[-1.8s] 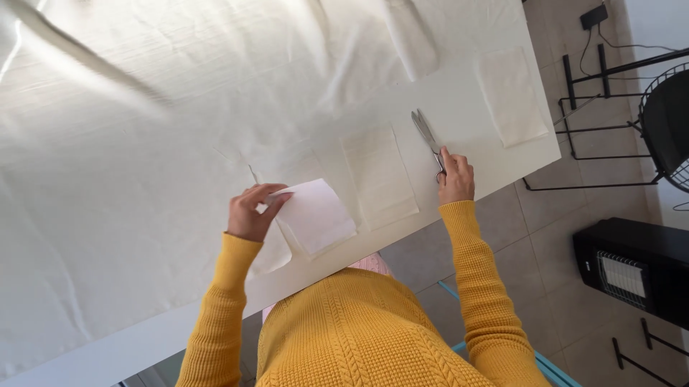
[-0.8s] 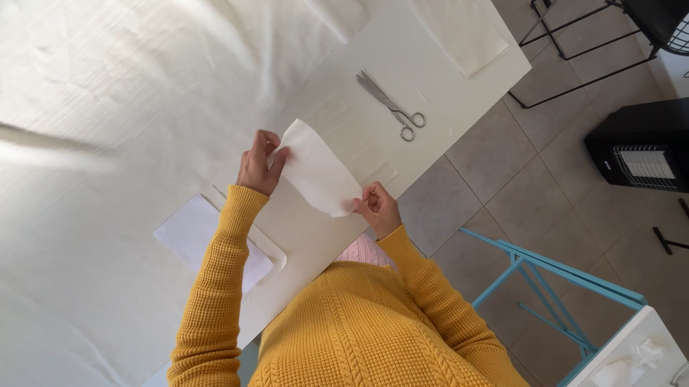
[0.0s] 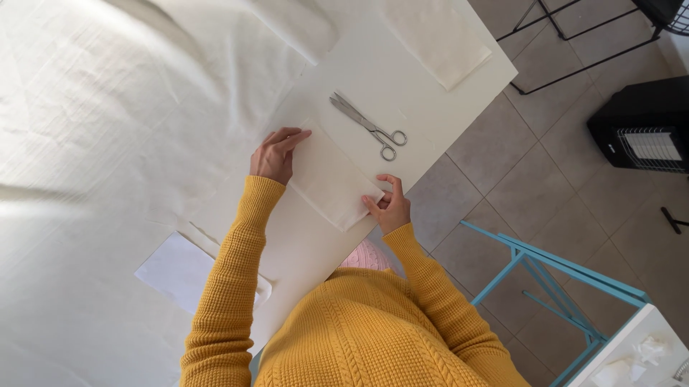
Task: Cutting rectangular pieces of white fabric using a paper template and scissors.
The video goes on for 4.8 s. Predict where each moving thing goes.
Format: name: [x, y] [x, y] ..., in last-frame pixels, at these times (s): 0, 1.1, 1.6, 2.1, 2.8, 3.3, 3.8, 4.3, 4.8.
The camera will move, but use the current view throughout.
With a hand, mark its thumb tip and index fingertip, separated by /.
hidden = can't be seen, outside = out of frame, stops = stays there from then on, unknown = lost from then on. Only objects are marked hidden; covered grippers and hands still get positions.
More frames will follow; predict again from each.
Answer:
white paper template: [192, 276] [192, 276] [192, 276] [192, 276] [192, 276] [243, 242] [247, 237] [256, 237] [253, 233]
large white fabric sheet: [113, 156] [113, 156] [114, 231] [125, 241] [112, 254] stops
left hand: [290, 146]/[307, 137] [176, 305]/[145, 301] outside [142, 382]/outside [185, 294]/[142, 289] [225, 222]/[192, 207] [213, 216]/[208, 208] [220, 212]/[197, 202] [217, 209]/[194, 200]
right hand: [364, 198]/[379, 179] [278, 169]/[267, 131] [186, 126]/[163, 90] [215, 123]/[196, 79] [313, 267]/[300, 246] [305, 250]/[313, 233] [298, 238]/[300, 214] [307, 236]/[314, 219] [306, 235]/[315, 218]

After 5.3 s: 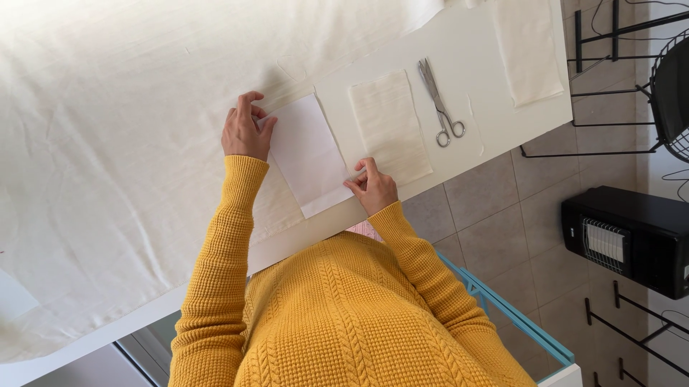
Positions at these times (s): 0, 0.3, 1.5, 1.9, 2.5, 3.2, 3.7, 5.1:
metal scissors: [439, 104] [439, 104] [437, 107] [449, 105] [368, 236] [353, 220] [351, 216] [341, 196]
white paper template: [307, 156] [307, 157] [335, 130] stops
left hand: [273, 120]/[259, 99] [272, 120]/[261, 101] [341, 192]/[335, 154] [339, 196]/[334, 158] [303, 204]/[303, 178] [315, 231]/[321, 205] stops
right hand: [345, 183]/[361, 170] [345, 184]/[360, 171] [438, 130]/[453, 120] [453, 120]/[460, 113] [373, 268]/[368, 247] [344, 246]/[353, 242] [344, 242]/[354, 241] [333, 223]/[345, 224]

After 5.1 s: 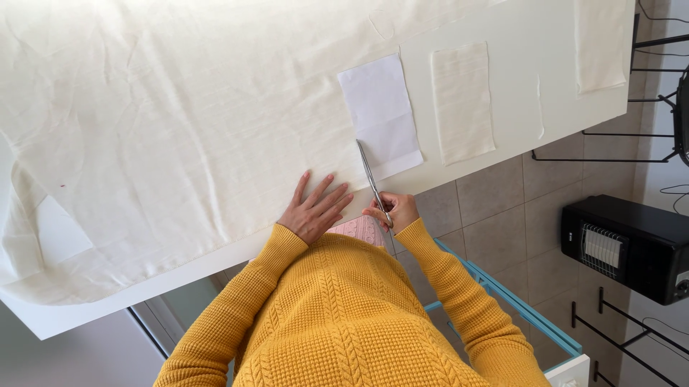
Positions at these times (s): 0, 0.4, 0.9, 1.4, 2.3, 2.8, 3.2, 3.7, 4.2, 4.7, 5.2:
metal scissors: [374, 184] [370, 175] [368, 164] [366, 156] [361, 135] [358, 125] [360, 122] [442, 149] [433, 149] [436, 150] [438, 151]
white paper template: [380, 118] [380, 118] [380, 118] [380, 118] [380, 118] [380, 118] [380, 118] [380, 118] [363, 122] [357, 125] [353, 124]
left hand: [343, 220]/[353, 193] [343, 222]/[353, 195] [343, 222]/[353, 195] [343, 223]/[354, 197] [344, 225]/[354, 198] [344, 226]/[353, 199] [343, 225]/[353, 200] [325, 97]/[322, 67] [334, 82]/[334, 66] [333, 74]/[335, 72] [331, 74]/[332, 72]
right hand: [361, 211]/[373, 213] [358, 201]/[370, 205] [357, 191]/[367, 195] [354, 183]/[365, 186] [348, 161]/[359, 167] [345, 151]/[356, 156] [350, 151]/[364, 157] [417, 164]/[422, 165] [408, 165]/[417, 170] [412, 165]/[421, 169] [413, 165]/[422, 170]

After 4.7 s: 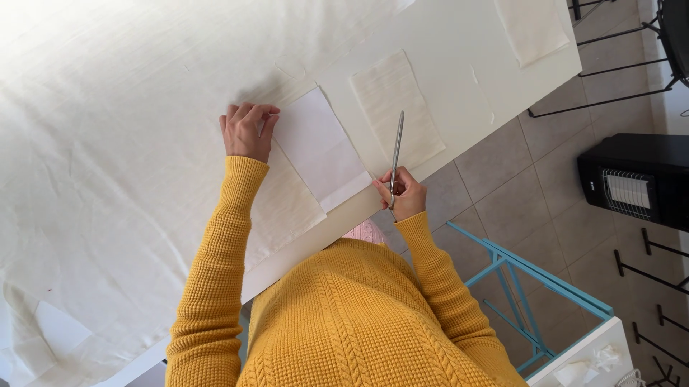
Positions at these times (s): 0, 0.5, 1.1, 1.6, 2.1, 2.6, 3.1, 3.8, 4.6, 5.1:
metal scissors: [395, 161] [398, 162] [390, 161] [373, 161] [369, 162] [370, 161] [352, 192] [303, 154] [293, 159] [279, 167]
white paper template: [320, 149] [320, 147] [324, 147] [323, 148] [324, 164] stops
left hand: [274, 116]/[275, 114] [272, 116]/[272, 114] [274, 117]/[274, 116] [276, 118]/[276, 116] [277, 119]/[273, 110] [357, 164]/[352, 131] [335, 180]/[326, 158] [289, 245]/[261, 216] [291, 244]/[262, 214] [295, 243]/[265, 213]
right hand: [375, 181]/[385, 183] [377, 181]/[387, 184] [370, 180]/[380, 183] [358, 183]/[370, 182] [358, 183]/[369, 182] [358, 183]/[371, 182] [342, 214]/[355, 211] [331, 176]/[335, 149] [319, 181]/[322, 158] [306, 190]/[308, 164]

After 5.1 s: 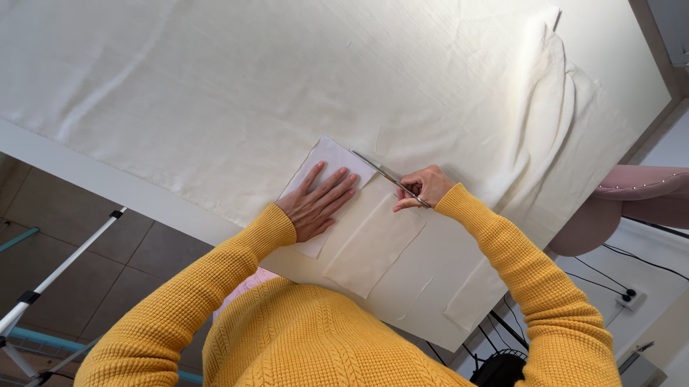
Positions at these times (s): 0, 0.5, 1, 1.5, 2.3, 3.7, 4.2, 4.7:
metal scissors: [392, 178] [382, 171] [373, 165] [369, 164] [373, 147] [402, 63] [425, 64] [425, 64]
white paper template: [324, 193] [324, 193] [324, 193] [324, 193] [313, 177] [301, 180] [300, 168] [329, 162]
left hand: [337, 223]/[355, 187] [337, 224]/[356, 188] [335, 225]/[355, 188] [336, 226]/[355, 190] [332, 184]/[336, 147] [315, 142]/[317, 113] [329, 133]/[326, 125] [359, 128]/[358, 119]
right hand: [393, 209]/[409, 199] [384, 203]/[400, 194] [373, 196]/[391, 187] [372, 194]/[390, 186] [379, 177]/[394, 162] [406, 96]/[413, 71] outside unknown

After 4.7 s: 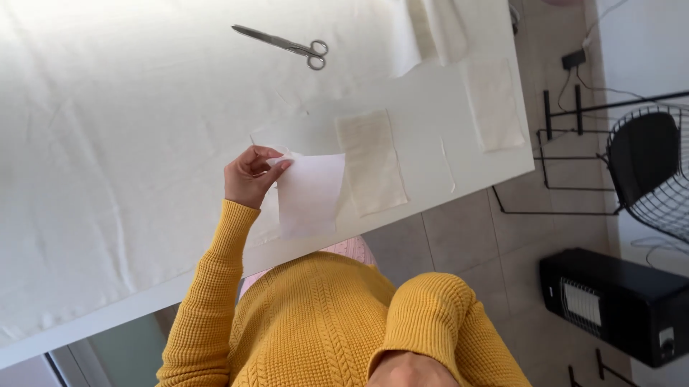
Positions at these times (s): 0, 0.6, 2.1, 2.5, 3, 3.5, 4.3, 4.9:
white paper template: [309, 193] [295, 197] [297, 189] stops
white fabric rectangle: [278, 154] [281, 163] [362, 184] [356, 183] [354, 189] [357, 188] [354, 192] [379, 197]
left hand: [283, 165]/[278, 159] [269, 168]/[258, 167] [359, 146]/[370, 135] [351, 148]/[358, 139] [345, 153]/[352, 138] [350, 162]/[354, 137] [351, 160]/[345, 149] [373, 171]/[371, 158]

